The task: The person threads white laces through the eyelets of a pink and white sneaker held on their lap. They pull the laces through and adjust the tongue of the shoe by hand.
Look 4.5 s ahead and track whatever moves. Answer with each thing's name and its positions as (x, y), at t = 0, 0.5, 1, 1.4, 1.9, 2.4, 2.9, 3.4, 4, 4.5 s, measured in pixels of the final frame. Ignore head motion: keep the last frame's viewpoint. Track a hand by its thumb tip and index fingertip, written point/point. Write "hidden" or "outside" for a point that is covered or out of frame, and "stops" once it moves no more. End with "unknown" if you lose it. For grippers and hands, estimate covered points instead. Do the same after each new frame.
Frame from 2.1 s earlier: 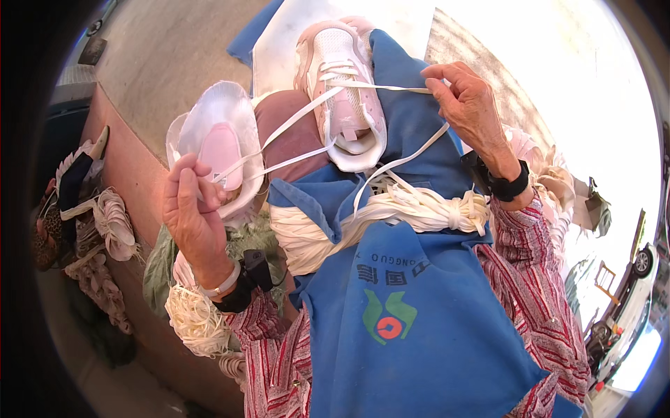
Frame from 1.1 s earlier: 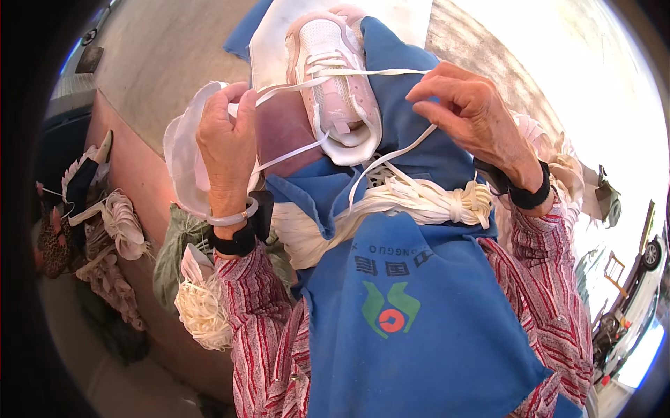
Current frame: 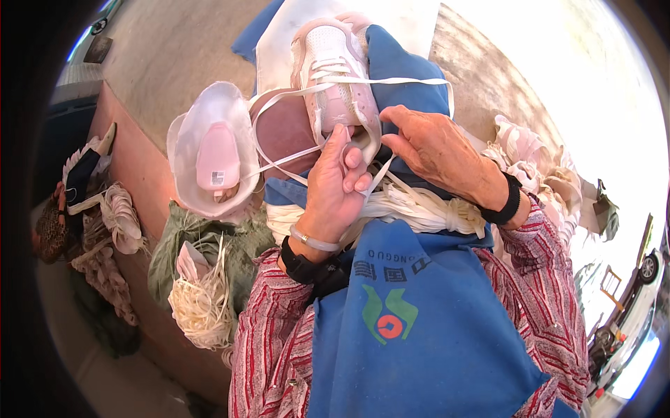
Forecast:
white shoelace: (334, 80) (343, 81) (343, 81) (343, 81) (341, 89) (336, 93) (348, 86) (327, 86) (329, 86) (320, 92)
left hand: (334, 127)/(350, 133) (333, 123)/(349, 126) (328, 121)/(349, 102) (336, 128)/(351, 106) (328, 129)/(348, 113) (193, 144)/(218, 141) (89, 228)/(92, 214) (245, 125)/(257, 105) (304, 112)/(302, 108) (294, 126)/(302, 114)
right hand: (387, 141)/(394, 126) (364, 127)/(385, 118) (377, 137)/(387, 125) (390, 136)/(398, 121) (423, 109)/(418, 93) (425, 147)/(419, 134) (417, 160)/(417, 157) (396, 110)/(398, 107) (383, 95)/(386, 89) (413, 96)/(405, 79)

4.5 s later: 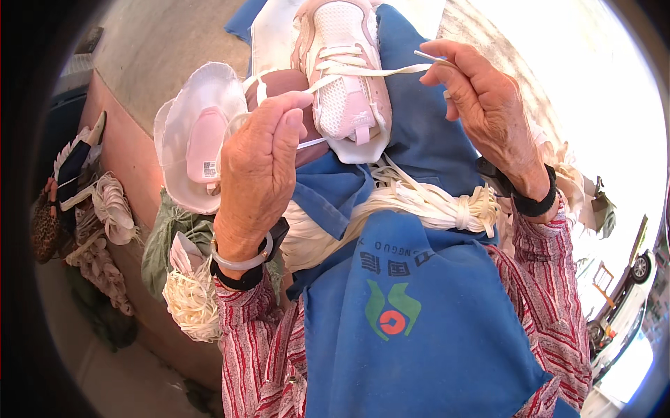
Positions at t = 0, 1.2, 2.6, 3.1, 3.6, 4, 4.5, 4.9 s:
white shoelace: (340, 72) (331, 74) (324, 73) (349, 65) (339, 66) (350, 59) (389, 50) (413, 56)
left hand: (298, 112)/(306, 98) (298, 93)/(303, 92) (319, 102)/(300, 74) (315, 99)/(311, 77) (310, 98)/(319, 78) (326, 86)/(328, 75) (348, 155)/(338, 145) (353, 200)/(348, 192)
right hand: (435, 84)/(426, 63) (388, 76)/(399, 81) (384, 92)/(400, 64) (388, 97)/(394, 77) (376, 105)/(373, 86) (374, 95)/(366, 78) (379, 218)/(384, 208) (396, 156)/(388, 142)

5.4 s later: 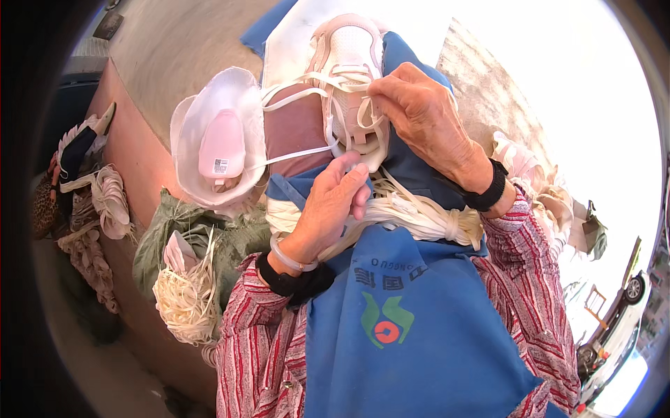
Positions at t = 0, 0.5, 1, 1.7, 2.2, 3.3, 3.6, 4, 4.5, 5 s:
left hand: (363, 167)/(366, 160) (348, 135)/(354, 146) (343, 133)/(350, 151) (345, 135)/(353, 152) (345, 133)/(353, 149) (343, 133)/(358, 140) stops
right hand: (378, 99)/(375, 92) (387, 119)/(384, 112) (378, 103)/(380, 101) (373, 103)/(377, 106) (373, 104)/(374, 108) (370, 100)/(369, 111) (367, 103)/(367, 101) stops

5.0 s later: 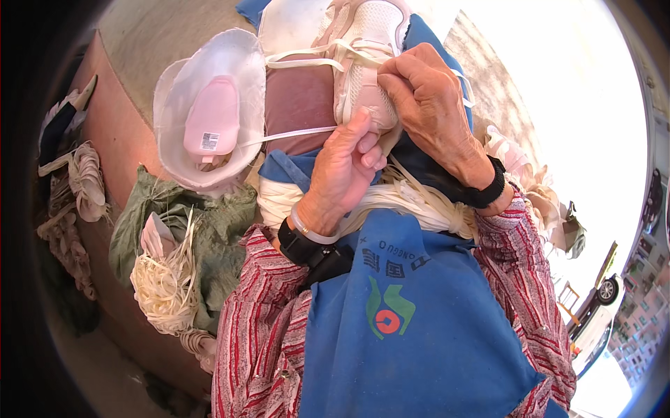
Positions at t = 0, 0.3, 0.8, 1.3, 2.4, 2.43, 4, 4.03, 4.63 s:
pink and white sneaker: (366, 67) (364, 67) (357, 60) (370, 43) (367, 58) (366, 57) (371, 83) (371, 83) (369, 71)
white shoelace: (361, 55) (358, 55) (347, 52) (358, 47) (355, 56) (355, 55) (370, 85) stops
left hand: (356, 113)/(367, 121) (355, 110)/(363, 128) (357, 110)/(364, 131) (353, 123)/(364, 133) (368, 259)/(338, 260) (365, 261)/(333, 261) (342, 150)/(352, 136) (349, 147)/(359, 135) (337, 115)/(353, 113)
right hand: (389, 83)/(387, 76) (389, 80)/(383, 70) (370, 81)/(366, 73) (298, 105)/(303, 100) (353, 120)/(338, 113) (354, 128)/(338, 121) (458, 89)/(432, 94) (444, 89)/(426, 93) (408, 114)/(405, 84)

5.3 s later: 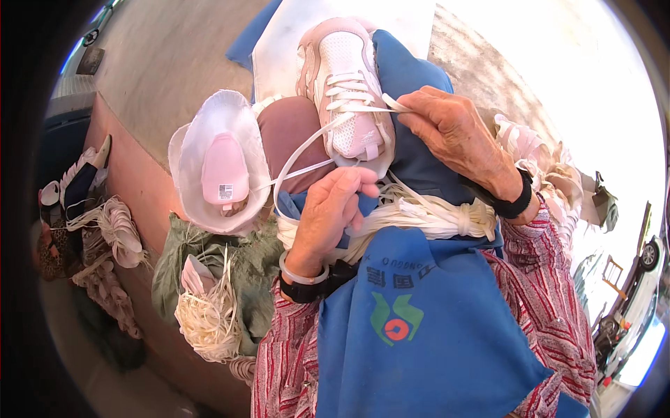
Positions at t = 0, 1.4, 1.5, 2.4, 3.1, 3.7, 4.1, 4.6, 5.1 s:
pink and white sneaker: (349, 96) (349, 96) (349, 96) (349, 96) (365, 87) (361, 87) stops
white shoelace: (351, 109) (346, 100) (347, 110) (355, 103) (363, 89) (356, 94) stops
left hand: (341, 168)/(364, 168) (269, 157)/(268, 148) (273, 138)/(279, 114) (291, 131)/(312, 119) (355, 118)/(350, 114) (346, 126)/(341, 124) (342, 125)/(337, 129) (344, 124)/(345, 114) (340, 121)/(337, 117)
right hand: (407, 119)/(402, 105) (455, 71)/(423, 78) (422, 105)/(392, 133) (402, 141)/(375, 144) (364, 138)/(356, 152) (371, 136)/(352, 142) (369, 138)/(351, 148) stops

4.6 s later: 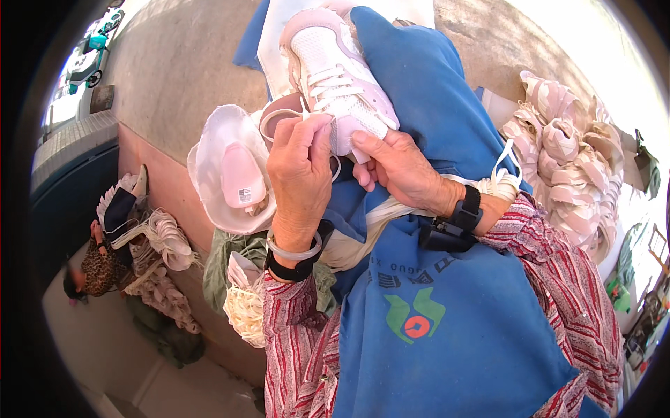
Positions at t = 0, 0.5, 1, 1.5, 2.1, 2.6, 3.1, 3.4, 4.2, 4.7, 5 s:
pink and white sneaker: (336, 86) (335, 86) (339, 86) (335, 87) (333, 91) (329, 84) (330, 83) (328, 87) (325, 96) stops
white shoelace: (333, 91) (332, 90) (334, 90) (333, 88) (327, 101) (327, 91) (331, 92) (331, 106) (348, 97) (341, 102) (344, 101)
left hand: (325, 127)/(324, 117) (323, 124)/(320, 120) (324, 123)/(320, 116) (330, 113)/(320, 112) (351, 167)/(364, 152) (324, 111)/(341, 97) (330, 113)/(347, 95) (342, 125)/(348, 105) (350, 170)/(358, 161) (308, 150)/(304, 148) (271, 153)/(269, 148)
right hand: (356, 132)/(345, 146) (354, 132)/(345, 147) (356, 130)/(346, 147) (354, 131)/(347, 147) (382, 160)/(385, 169) (356, 106)/(355, 100) (358, 101)/(359, 97) (409, 14)/(395, 19) unknown

